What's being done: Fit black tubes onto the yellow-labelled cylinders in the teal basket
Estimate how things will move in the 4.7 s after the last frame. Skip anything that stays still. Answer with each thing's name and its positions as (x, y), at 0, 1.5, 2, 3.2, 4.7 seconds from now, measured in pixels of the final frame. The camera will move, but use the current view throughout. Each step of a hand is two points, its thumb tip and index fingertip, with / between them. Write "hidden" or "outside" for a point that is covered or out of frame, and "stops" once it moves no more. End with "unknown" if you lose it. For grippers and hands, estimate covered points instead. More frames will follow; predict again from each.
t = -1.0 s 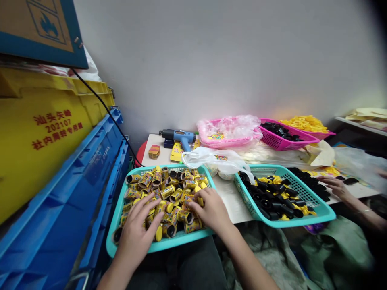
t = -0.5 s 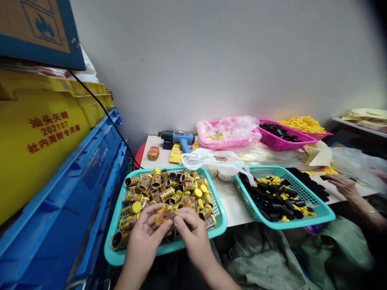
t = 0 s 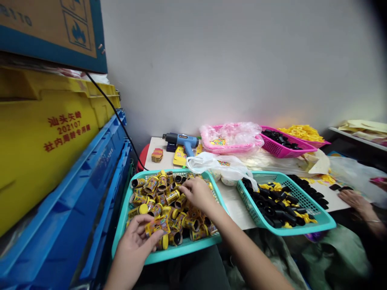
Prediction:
black tube with yellow cap: hidden (194, 213) (188, 224) (185, 224) (186, 242)
yellow printed label sleeve: (157, 226) (172, 217) (170, 222) (168, 229) (174, 244)
left hand: (165, 230)/(150, 221) (178, 222)/(168, 203) (165, 221)/(163, 218) (161, 223)/(162, 219) (175, 232)/(173, 237)
right hand: (181, 192)/(182, 195) (179, 218)/(184, 221) (175, 222)/(180, 228) (190, 217)/(184, 219) (180, 260)/(183, 258)

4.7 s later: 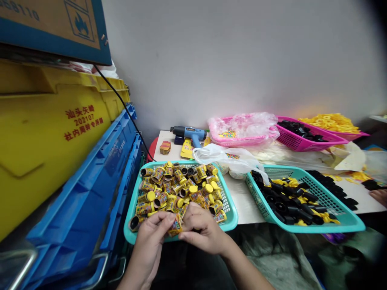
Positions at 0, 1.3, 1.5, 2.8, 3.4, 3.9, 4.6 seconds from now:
black tube with yellow cap: (187, 226) (186, 212) (187, 214) (225, 192) (229, 212) (203, 201) (198, 198)
yellow printed label sleeve: (175, 226) (170, 216) (172, 216) (188, 201) (192, 185) (174, 200) (181, 204)
left hand: (176, 216)/(175, 220) (167, 211)/(169, 209) (168, 209)/(171, 207) (192, 199)/(194, 196) (192, 184)/(185, 185) (176, 196)/(172, 201) (183, 195)/(174, 181)
right hand: (180, 240)/(183, 239) (189, 221)/(188, 207) (188, 224)/(188, 208) (232, 193)/(228, 188) (225, 194)/(218, 202) (197, 192)/(193, 197) (187, 196)/(191, 204)

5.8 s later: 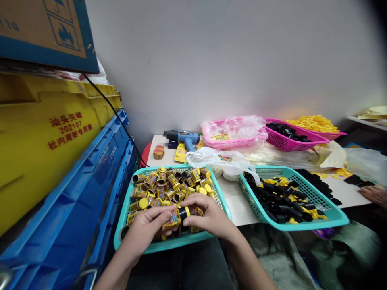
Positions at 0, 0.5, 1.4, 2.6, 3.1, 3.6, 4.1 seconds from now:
black tube with yellow cap: (181, 214) (173, 233) (178, 175) hidden hidden hidden hidden
yellow printed label sleeve: (172, 218) (165, 233) (175, 181) hidden hidden hidden hidden
black tube with yellow cap: hidden hidden hidden (189, 180) (197, 218) (180, 233) (178, 241)
yellow printed label sleeve: hidden hidden hidden (173, 212) (181, 234) (172, 217) (179, 219)
left hand: (172, 212)/(176, 209) (176, 235)/(174, 224) (154, 211)/(157, 204) (172, 217)/(177, 214) (170, 231)/(173, 234) (171, 215)/(169, 210) (172, 219)/(174, 217)
right hand: (181, 227)/(180, 209) (180, 228)/(170, 221) (178, 179)/(175, 171) (191, 176)/(191, 174) (204, 213)/(197, 211) (182, 250)/(186, 227) (181, 222)/(180, 225)

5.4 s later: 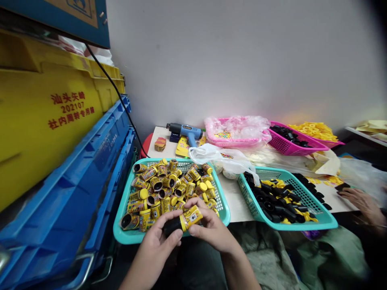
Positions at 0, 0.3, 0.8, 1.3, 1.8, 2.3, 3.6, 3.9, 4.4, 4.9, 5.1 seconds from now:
black tube with yellow cap: (174, 226) (174, 227) (172, 227) (172, 226) (169, 227) (166, 225) (163, 231) (172, 237) stops
yellow printed label sleeve: (192, 217) (192, 219) (190, 219) (191, 218) (186, 219) (183, 218) (172, 216) (184, 221) (187, 225) stops
left hand: (183, 228)/(181, 214) (182, 228)/(180, 217) (181, 224)/(175, 216) (180, 226)/(177, 215) (179, 226)/(176, 217) (173, 220)/(176, 210) (160, 220)/(164, 206) (171, 217)/(177, 207) (177, 233)/(177, 210) (172, 235)/(175, 220) (174, 238)/(177, 220)
right hand: (189, 231)/(184, 225) (187, 238)/(185, 226) (184, 235)/(185, 225) (185, 238)/(183, 228) (180, 237)/(182, 223) (181, 236)/(179, 225) (183, 250)/(187, 195) (180, 253)/(171, 221) (178, 252)/(173, 227) (198, 233)/(193, 224) (184, 238)/(181, 232)

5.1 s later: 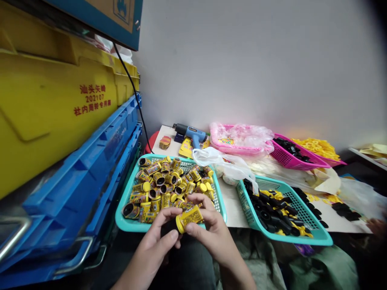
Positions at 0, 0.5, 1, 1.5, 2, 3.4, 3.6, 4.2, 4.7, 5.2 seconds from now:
black tube with yellow cap: (171, 228) (171, 228) (169, 225) (168, 226) (169, 242) hidden (182, 262) (181, 253) (176, 249) (167, 228)
yellow printed label sleeve: (190, 218) (191, 219) (190, 216) (187, 218) (193, 246) (198, 261) (201, 263) (200, 254) (195, 253) (177, 214)
left hand: (175, 228)/(177, 214) (178, 232)/(180, 216) (178, 228)/(178, 212) (178, 227)/(178, 213) (176, 248)/(177, 239) unknown
right hand: (184, 229)/(181, 224) (188, 232)/(183, 227) (188, 228)/(183, 218) (187, 228)/(185, 223) (193, 245)/(193, 231) (190, 255)/(190, 247) (193, 253)/(191, 250) (201, 252)/(187, 244) outside/(181, 239) (165, 258)/(171, 217)

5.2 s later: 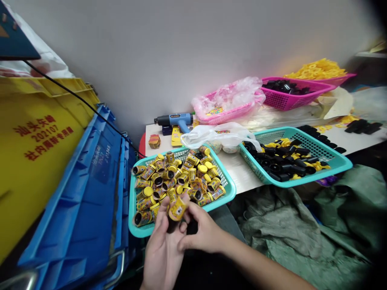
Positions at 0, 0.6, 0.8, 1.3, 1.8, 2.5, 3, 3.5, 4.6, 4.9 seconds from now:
black tube with yellow cap: (172, 223) (179, 229) (179, 230) (178, 238) (181, 216) (181, 238) (180, 231) (178, 225) (178, 222) (179, 244)
yellow printed label sleeve: (178, 207) (185, 213) (186, 215) (187, 222) (192, 198) (187, 220) (186, 216) (185, 213) (186, 218) (191, 239)
left hand: (166, 213)/(168, 198) (176, 216)/(177, 199) (173, 214)/(175, 200) (173, 227)/(177, 205) (175, 222)/(178, 197) (171, 229)/(190, 235) (172, 220)/(191, 234) (175, 215)/(190, 213) (183, 225)/(180, 208) (168, 230)/(186, 218)
right hand: (176, 252)/(176, 211) (177, 239)/(176, 220) (181, 246)/(175, 217) (186, 262)/(174, 226) (189, 219)/(180, 209) (189, 249)/(176, 225) (182, 244)/(177, 223) (179, 241)/(172, 216) (192, 247)/(177, 205) (184, 266)/(175, 235)

